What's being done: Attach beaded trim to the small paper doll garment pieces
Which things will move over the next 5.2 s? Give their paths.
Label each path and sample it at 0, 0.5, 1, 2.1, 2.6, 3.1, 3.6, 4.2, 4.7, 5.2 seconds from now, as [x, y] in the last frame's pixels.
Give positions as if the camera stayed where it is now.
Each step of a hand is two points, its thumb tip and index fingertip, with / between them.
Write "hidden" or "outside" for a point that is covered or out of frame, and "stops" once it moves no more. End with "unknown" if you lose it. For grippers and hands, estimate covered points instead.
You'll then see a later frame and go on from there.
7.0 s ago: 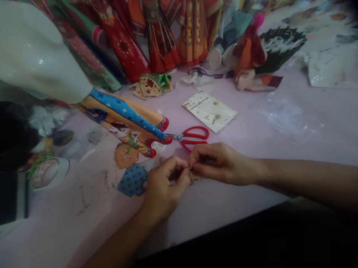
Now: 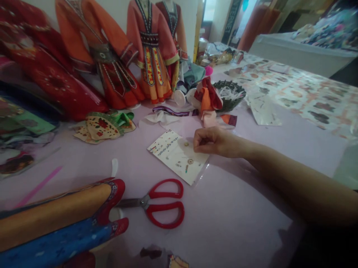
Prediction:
small orange paper skirt with purple waistband: hidden hidden outside outside [211, 244] [209, 229] [223, 237] [225, 263] outside outside
short strip of beaded trim: hidden hidden hidden [189, 147] [195, 150] [210, 177] [210, 189] [205, 209] [213, 219] [206, 223]
right hand: [195, 151]/[199, 149] [198, 156]/[198, 161] [201, 158]/[201, 160] [199, 155]/[195, 155] [199, 153]/[201, 153] [217, 159]/[214, 162] [219, 176]/[217, 179] [212, 223]/[212, 210] [220, 233]/[218, 219] [212, 223]/[215, 221]

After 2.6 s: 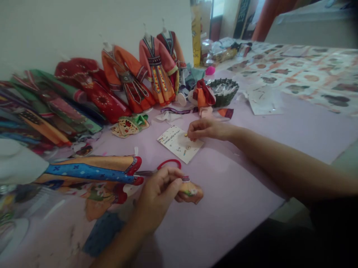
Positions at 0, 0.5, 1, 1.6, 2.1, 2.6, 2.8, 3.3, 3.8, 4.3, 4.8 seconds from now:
small orange paper skirt with purple waistband: [189, 191] [191, 185] [194, 184] [191, 194] [191, 199] [189, 200] [187, 203] [185, 201] [189, 203] [189, 204] [174, 197]
short strip of beaded trim: [186, 136] [186, 149] [186, 155] [181, 165] [185, 170] [181, 173] [179, 177] [179, 187] [178, 190] [170, 180] [168, 191]
left hand: [183, 179]/[184, 177] [186, 162]/[185, 160] [189, 159]/[187, 163] [188, 171]/[186, 177] [188, 175]/[186, 181] [175, 175]/[179, 182] [182, 188]/[173, 183] [179, 196]/[174, 188] [186, 198]/[181, 193] [181, 197]/[179, 199] [170, 191]/[170, 194]
right hand: [189, 138]/[191, 139] [190, 137]/[191, 140] [188, 145]/[189, 149] [180, 167]/[188, 169] [180, 168]/[190, 173] [184, 173]/[188, 174] [183, 176]/[187, 178] [181, 187]/[187, 188] [180, 188]/[184, 189] [172, 179]/[177, 181] [169, 190]/[178, 192]

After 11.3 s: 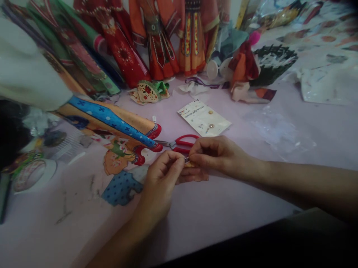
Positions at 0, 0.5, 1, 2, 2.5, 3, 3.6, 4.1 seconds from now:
left hand: [190, 157]/[187, 164] [188, 157]/[182, 159] [192, 160]/[184, 157] [191, 158]/[184, 159] [188, 155]/[182, 160] [191, 159]/[186, 158] [192, 159]/[187, 159] [189, 157]/[186, 162]

